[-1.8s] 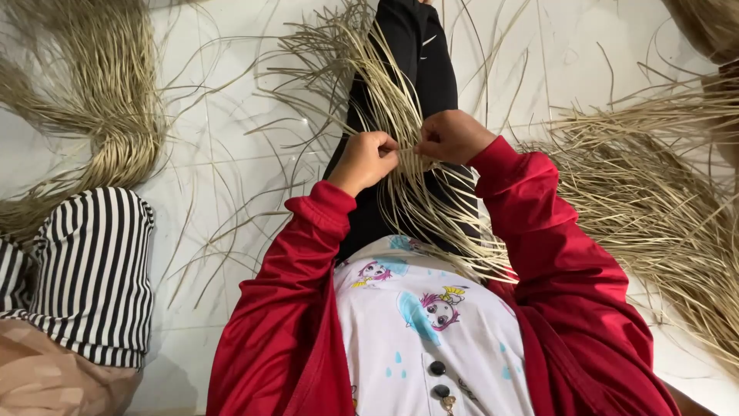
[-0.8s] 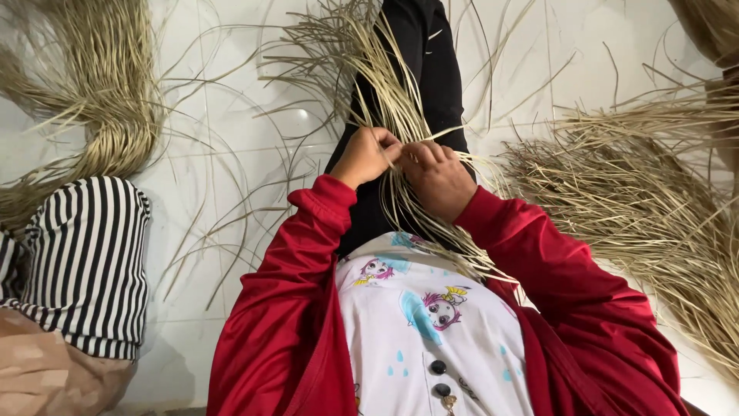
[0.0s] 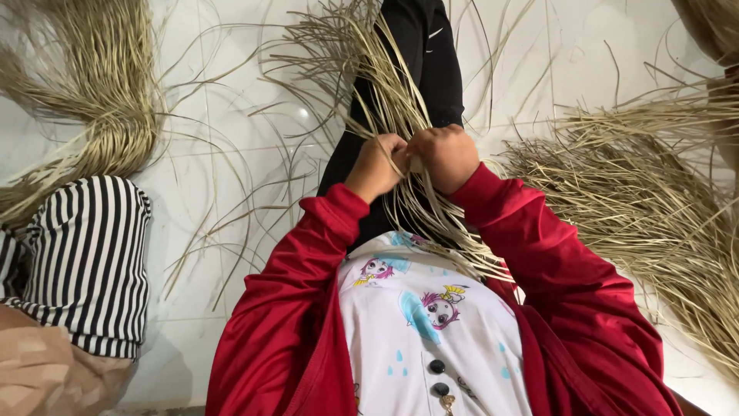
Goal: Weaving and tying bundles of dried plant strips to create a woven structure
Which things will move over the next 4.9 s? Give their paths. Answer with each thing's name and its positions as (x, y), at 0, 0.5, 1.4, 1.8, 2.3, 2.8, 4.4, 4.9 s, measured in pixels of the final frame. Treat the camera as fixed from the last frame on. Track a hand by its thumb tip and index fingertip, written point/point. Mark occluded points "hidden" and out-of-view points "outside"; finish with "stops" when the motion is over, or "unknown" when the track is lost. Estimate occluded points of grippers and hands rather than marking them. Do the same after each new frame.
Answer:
left hand: (409, 152)/(409, 156) (410, 159)/(413, 158) (414, 163)/(410, 163) (416, 163)/(410, 162) (419, 169)/(416, 166) (417, 165)/(419, 161) (431, 145)/(423, 139) (423, 119)/(410, 123)
right hand: (411, 144)/(415, 151) (419, 155)/(414, 141) (423, 164)/(422, 163) (429, 164)/(432, 169) (438, 165)/(435, 168) (434, 137)/(419, 144) (401, 186)/(414, 179) (426, 211)/(432, 213)

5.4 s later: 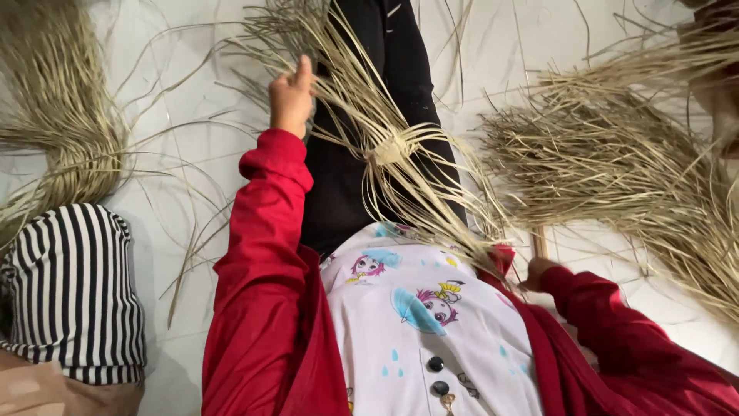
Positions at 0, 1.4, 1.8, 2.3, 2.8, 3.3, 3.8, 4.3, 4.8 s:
single dried plant strip: hidden hidden hidden hidden (498, 122) (410, 112) (366, 132) (377, 135) (364, 115)
left hand: (309, 64)/(315, 91) (351, 134)/(356, 128) (343, 132)/(348, 129) (338, 133)/(343, 132) (324, 135)/(331, 134) (418, 156)/(428, 147) (375, 141)/(357, 155) (344, 230)/(307, 245) (355, 116)/(345, 101)
right hand: (520, 276)/(537, 284) (504, 132)/(503, 132) (504, 134)/(496, 132) (494, 142)/(493, 141) (505, 129)/(506, 134) (434, 114)/(434, 112) (379, 131)/(370, 129) (416, 53)/(410, 55) (389, 121)/(382, 121)

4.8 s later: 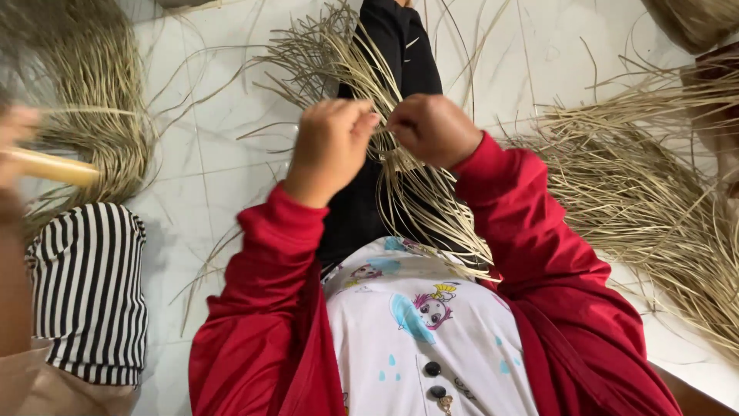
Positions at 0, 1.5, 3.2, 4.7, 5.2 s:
single dried plant strip: (382, 120) (387, 125) (418, 115) (396, 144) (397, 142)
left hand: (374, 120)/(366, 106) (350, 97)/(360, 91) (425, 157)/(432, 155) (392, 143)/(394, 145) (383, 145)/(386, 147)
right hand: (405, 128)/(398, 128) (414, 149)/(404, 156) (430, 97)/(409, 99) (410, 164)/(395, 155) (412, 143)/(412, 140)

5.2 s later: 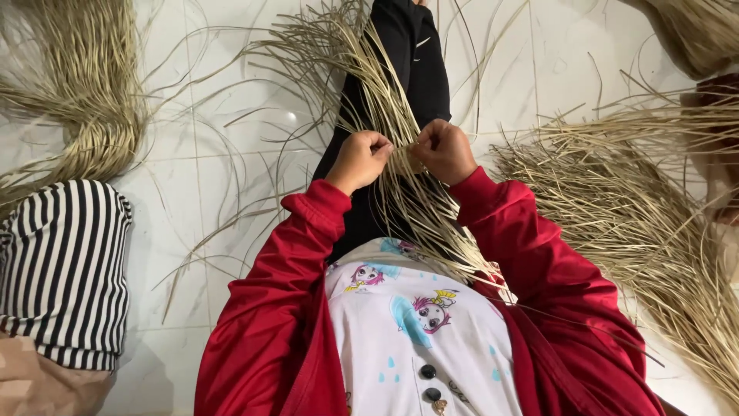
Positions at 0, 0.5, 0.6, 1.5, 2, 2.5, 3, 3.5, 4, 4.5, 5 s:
left hand: (387, 148)/(389, 150) (388, 153)/(391, 159) (391, 153)/(393, 160) (403, 164)/(408, 167) (404, 156)/(408, 156) (405, 161)/(412, 160) (407, 158)/(411, 157) (406, 160)/(407, 159) (407, 160)/(412, 159) (411, 164)/(413, 163) (414, 156)/(415, 161)
right hand: (416, 149)/(417, 146) (389, 165)/(396, 159) (392, 163)/(399, 161) (413, 156)/(423, 159) (415, 152)/(414, 152) (425, 153)/(417, 136) (418, 156)/(414, 144) (417, 154)/(418, 148) (418, 156)/(418, 151) (425, 150)/(430, 140) (413, 177)/(423, 162)

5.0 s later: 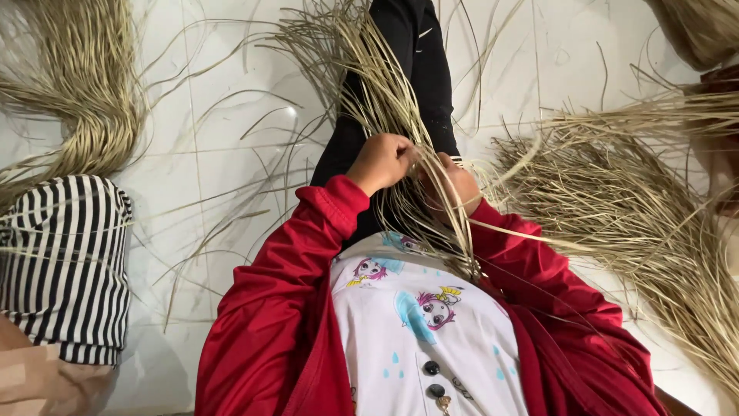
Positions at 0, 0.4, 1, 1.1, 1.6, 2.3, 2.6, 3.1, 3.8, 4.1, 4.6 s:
single dried plant strip: hidden hidden hidden hidden hidden hidden hidden (506, 121) (410, 115) (357, 99) (401, 105)
left hand: (415, 153)/(415, 158) (405, 141)/(403, 147) (329, 57)/(331, 90) (313, 58)/(326, 80) (274, 83)/(273, 85) (264, 87)/(269, 89) (267, 89)/(271, 91) (291, 89)/(288, 88) (416, 123)/(389, 137) (224, 123)/(262, 142) (416, 106)/(389, 119)
right hand: (414, 173)/(423, 158) (402, 219)/(406, 221) (567, 252)/(573, 259) (572, 204)/(578, 212) (521, 136)/(518, 133) (518, 139)/(515, 138) (516, 142)/(514, 140) (508, 121)/(506, 117) (421, 108)/(411, 105) (482, 75)/(480, 76) (412, 113)/(414, 112)

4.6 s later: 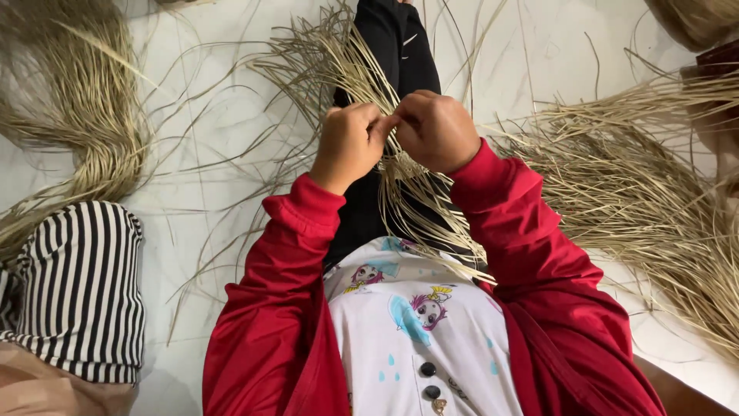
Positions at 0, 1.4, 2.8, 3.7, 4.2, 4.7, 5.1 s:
single dried plant strip: (387, 118) (363, 134) hidden (397, 149) (404, 109) hidden hidden
left hand: (401, 119)/(376, 133) (305, 89)/(309, 85) (359, 117)/(363, 103) (389, 159)/(387, 155) (396, 156)/(395, 155) (392, 154)/(394, 153) (386, 154)/(389, 160)
right hand: (399, 125)/(401, 124) (415, 167)/(411, 176) outside (400, 148)/(414, 150) (396, 151)/(403, 154) (417, 162)/(405, 156) (391, 158)/(392, 160)

